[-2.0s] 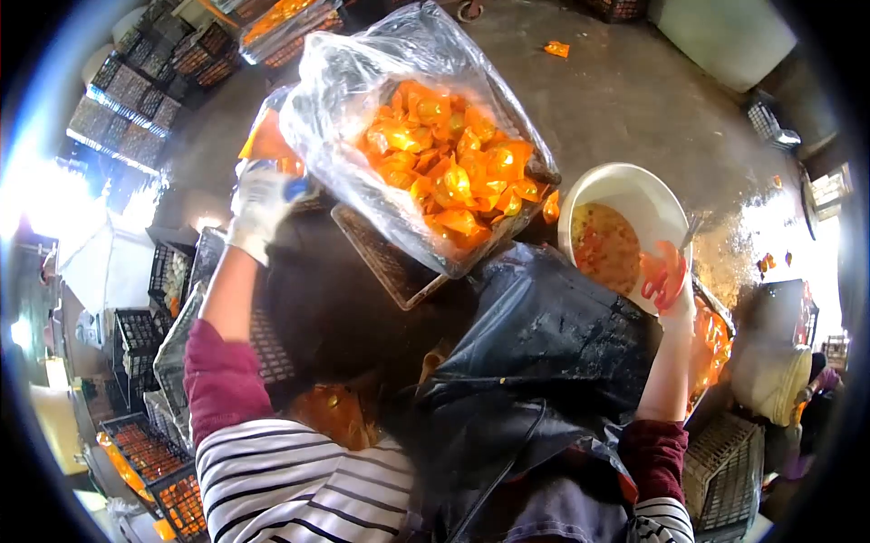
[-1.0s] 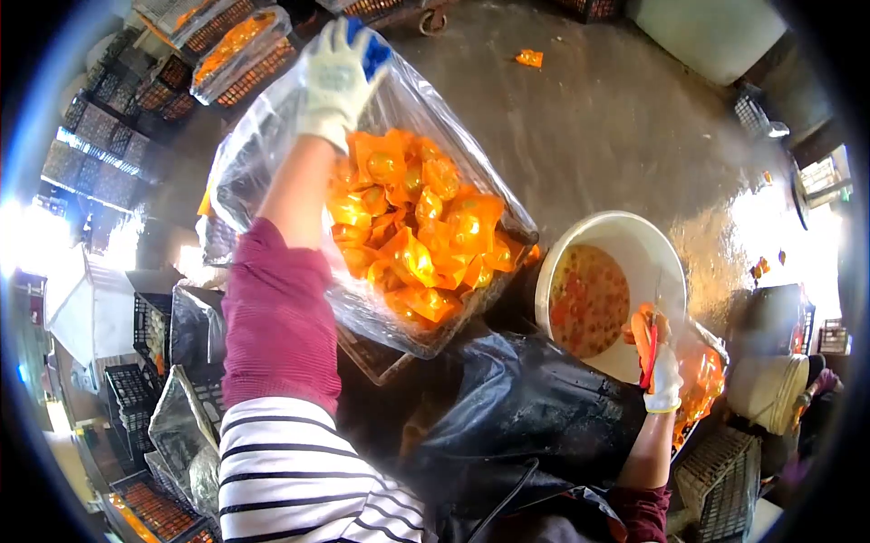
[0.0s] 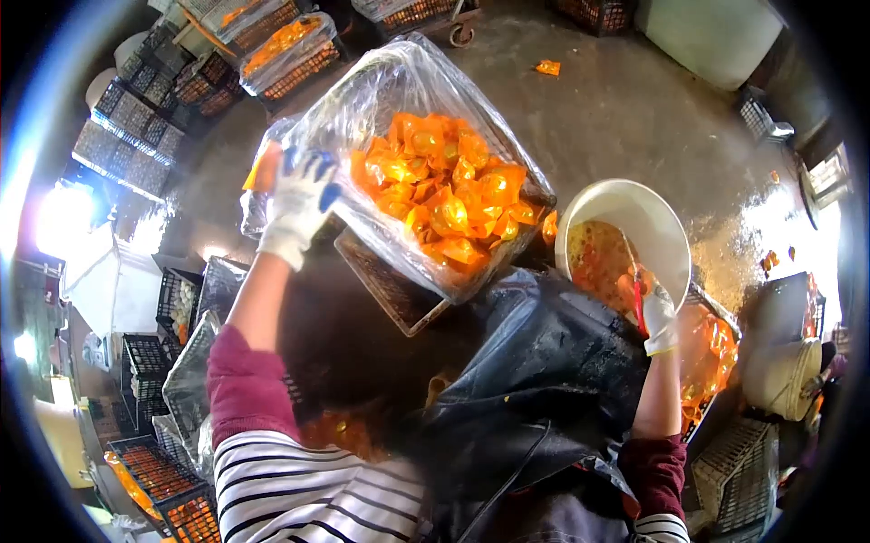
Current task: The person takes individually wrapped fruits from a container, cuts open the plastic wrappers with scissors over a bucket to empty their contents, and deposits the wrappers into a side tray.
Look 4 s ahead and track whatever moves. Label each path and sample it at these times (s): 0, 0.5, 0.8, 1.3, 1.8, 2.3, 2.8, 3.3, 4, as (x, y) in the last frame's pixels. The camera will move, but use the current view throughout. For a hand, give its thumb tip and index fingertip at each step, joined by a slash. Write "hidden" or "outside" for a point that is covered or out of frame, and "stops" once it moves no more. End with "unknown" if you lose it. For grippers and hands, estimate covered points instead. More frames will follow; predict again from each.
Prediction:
red-handled scissors: (636, 281) (632, 274) (633, 279) (636, 279) (650, 280) (652, 279) (653, 277) (642, 277) (632, 284)
flat orange wrapper: hidden hidden (514, 189) (457, 181) (537, 184) (733, 321) hidden hidden hidden
left hand: (336, 196)/(326, 166) (385, 232)/(382, 207) (511, 211)/(501, 168) (451, 164)/(459, 152) (548, 176)/(561, 172) (738, 290)/(731, 276) (475, 242)/(478, 207) (467, 257)/(462, 218) (469, 246)/(461, 223)
right hand: (634, 277)/(634, 267) (632, 271)/(632, 262) (628, 286)/(634, 273) (629, 289)/(639, 272) (647, 280)/(640, 269) (663, 271)/(660, 256) (648, 278)/(642, 269) (634, 279)/(633, 279) (625, 292)/(631, 289)

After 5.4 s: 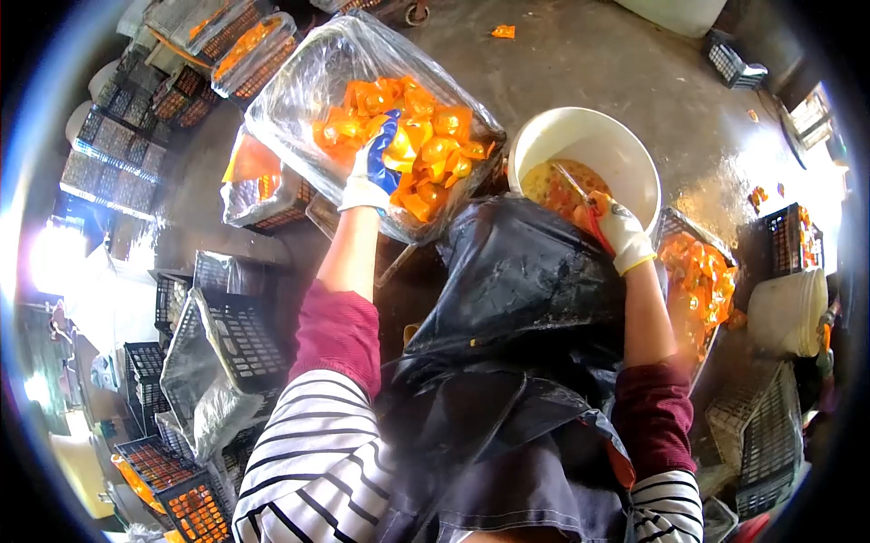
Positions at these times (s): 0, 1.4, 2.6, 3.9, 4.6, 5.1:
red-handled scissors: (586, 201) (607, 190) (607, 195) (613, 193) (608, 188) (615, 183)
bunch of orange fruit packets: (396, 147) (572, 115) (593, 146) (595, 141) stops
left hand: (386, 125)/(395, 113) (551, 84)/(567, 88) (579, 119)/(583, 121) (593, 151)/(586, 148) (583, 127)/(589, 120) (581, 122)/(573, 123)
right hand: (584, 212)/(591, 201) (593, 199)/(592, 192) (597, 195)/(592, 190) (603, 194)/(604, 185) (597, 190)/(594, 183) (603, 187)/(598, 186)

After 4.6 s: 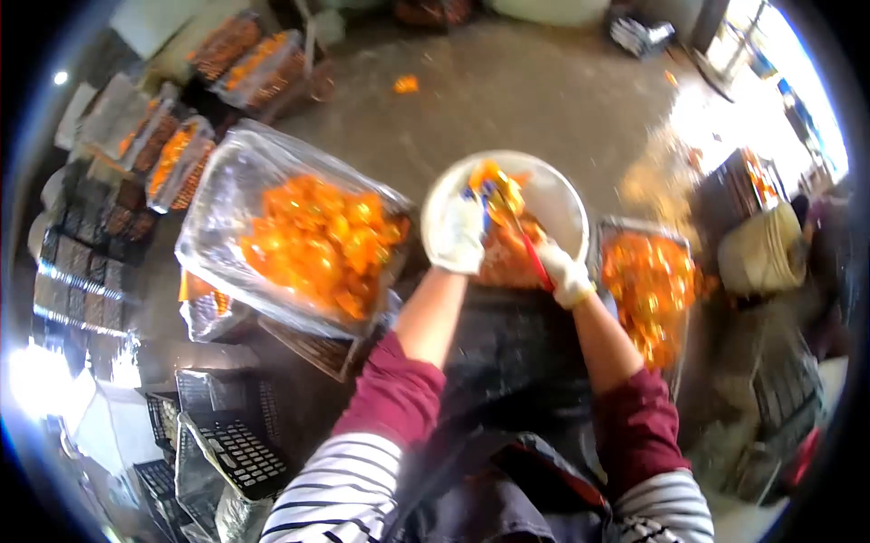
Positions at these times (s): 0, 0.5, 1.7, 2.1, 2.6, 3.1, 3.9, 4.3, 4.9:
red-handled scissors: (523, 236) (527, 232) (529, 232) (532, 232) (531, 232) (535, 231) (554, 219) (546, 218) (540, 217)
bunch of orange fruit packets: (498, 190) (499, 185) (501, 191) (509, 200) (511, 198) (510, 194) (524, 183) (516, 175) (455, 158)
left hand: (480, 185)/(487, 173) (479, 178)/(475, 179) (486, 182)/(479, 181) (496, 196)/(486, 183) (501, 193)/(496, 182) (504, 199)/(500, 182) (521, 201)/(529, 178) (497, 185)/(505, 173) (459, 154)/(478, 154)
right hand: (511, 244)/(509, 235) (514, 242)/(512, 239) (513, 234)/(512, 228) (518, 236)/(514, 232) (518, 241)/(513, 240) (526, 237)/(527, 228) (560, 220)/(527, 225) (551, 235)/(519, 223) (535, 238)/(515, 234)

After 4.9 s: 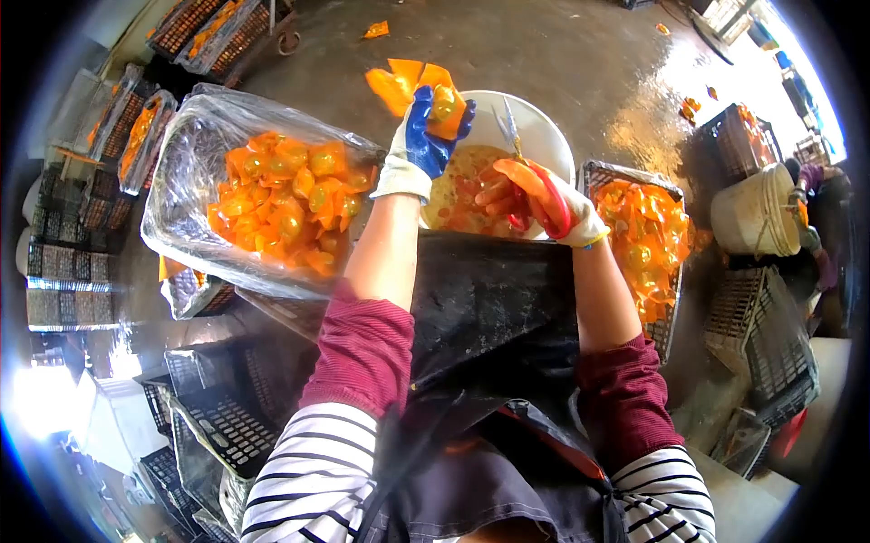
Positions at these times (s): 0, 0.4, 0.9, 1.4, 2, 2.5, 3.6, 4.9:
red-handled scissors: (521, 157) (515, 171) (512, 174) (501, 182) (509, 169) (524, 173) (518, 167) (509, 174)
bunch of orange fruit packets: (421, 95) (468, 101) (415, 101) (434, 101) (463, 106) (477, 112) (487, 124) (488, 120)
left hand: (425, 91)/(448, 90) (451, 99)/(462, 101) (435, 100)/(438, 97) (412, 90)/(427, 83) (457, 116)/(456, 111) (471, 125)/(469, 117) (478, 136)/(487, 129) (474, 127)/(471, 128)
right hand: (514, 181)/(492, 176) (500, 179)/(496, 175) (494, 180)/(495, 179) (490, 188)/(482, 180) (490, 169)/(488, 162) (511, 166)/(507, 158) (502, 170)/(497, 170) (500, 178)/(493, 178)

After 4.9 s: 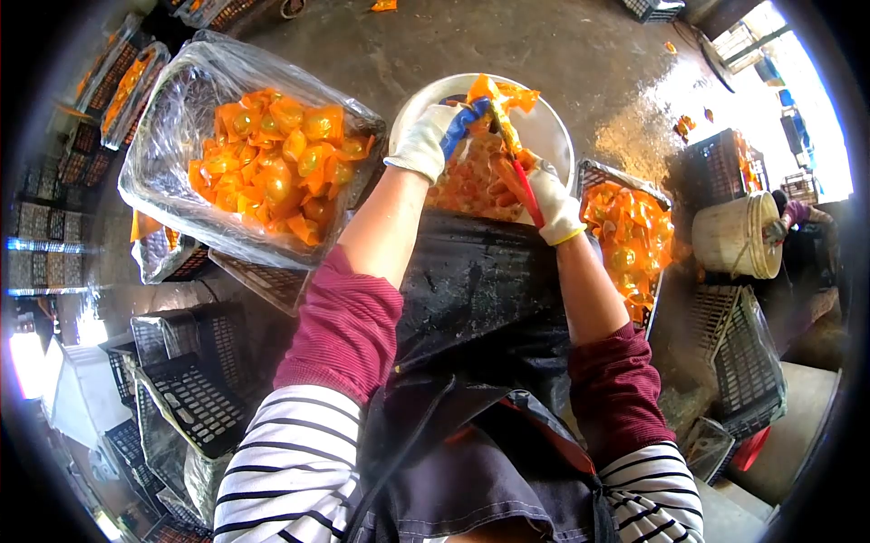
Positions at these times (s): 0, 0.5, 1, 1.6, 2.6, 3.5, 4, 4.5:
red-handled scissors: (514, 159) (552, 149) (587, 187) (555, 155) (560, 168) (505, 149) (495, 157) (500, 156)
bunch of orange fruit packets: (500, 103) (539, 82) hidden hidden hidden hidden hidden hidden
orange fruit packet: hidden hidden hidden hidden (253, 162) (410, 82) (461, 105) (461, 106)
left hand: (487, 107)/(480, 108) (409, 97)/(425, 90) (257, 174)/(280, 164) (292, 176)/(266, 150) (273, 156)/(273, 157) (396, 59)/(400, 70) (441, 65)/(456, 86) (437, 66)/(460, 74)
right hand: (505, 162)/(497, 161) (543, 145)/(535, 135) (632, 171)/(604, 162) (585, 131)/(554, 121) (555, 157)/(537, 142) (497, 156)/(490, 141) (483, 160)/(479, 145) (486, 158)/(482, 153)

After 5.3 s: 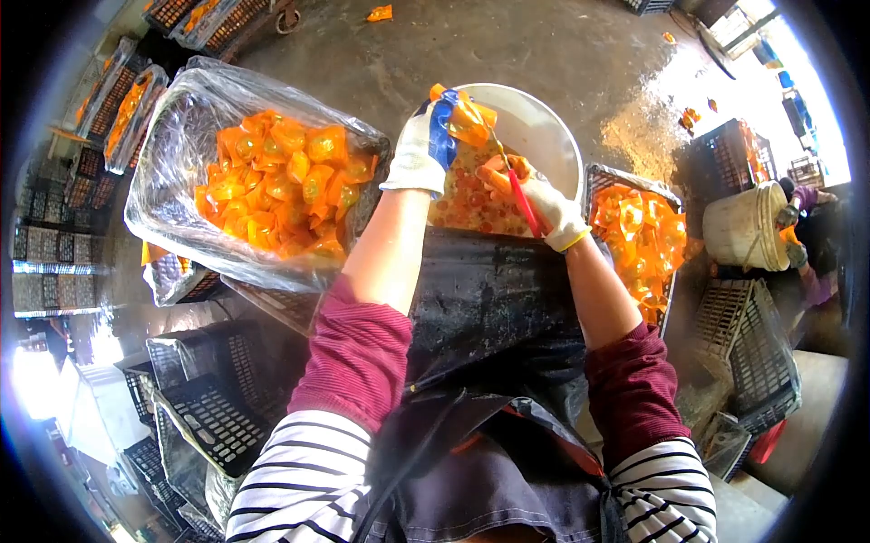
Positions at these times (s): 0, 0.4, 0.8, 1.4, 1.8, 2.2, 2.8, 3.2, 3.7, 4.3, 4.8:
red-handled scissors: (510, 171) (511, 168) (511, 166) (516, 168) (514, 169) (521, 165) (524, 162) (525, 156) (619, 191) (586, 173) (580, 172)
orange fruit packet: (468, 119) (481, 127) (486, 126) (493, 129) (495, 135) (496, 130) (499, 127) (500, 108) (661, 178) hidden hidden
orange fruit packet: hidden hidden hidden hidden hidden hidden hidden hidden hidden (321, 176) (285, 198)
left hand: (459, 100)/(462, 103) (466, 103)/(472, 104) (472, 105)/(475, 105) (498, 131)/(478, 109) (498, 135)/(481, 116) (490, 125)/(480, 116) (486, 113)/(488, 110) (491, 119)/(486, 108) (273, 186)/(281, 175) (331, 177)/(318, 170) (248, 184)/(260, 172)
right hand: (493, 177)/(488, 171) (496, 172)/(490, 163) (498, 171)/(491, 166) (504, 172)/(504, 162) (502, 173)/(503, 168) (507, 170)/(499, 177) (511, 173)/(507, 158) (514, 167)/(514, 147) (635, 163)/(600, 145) (606, 147)/(570, 139) (593, 149)/(565, 143)

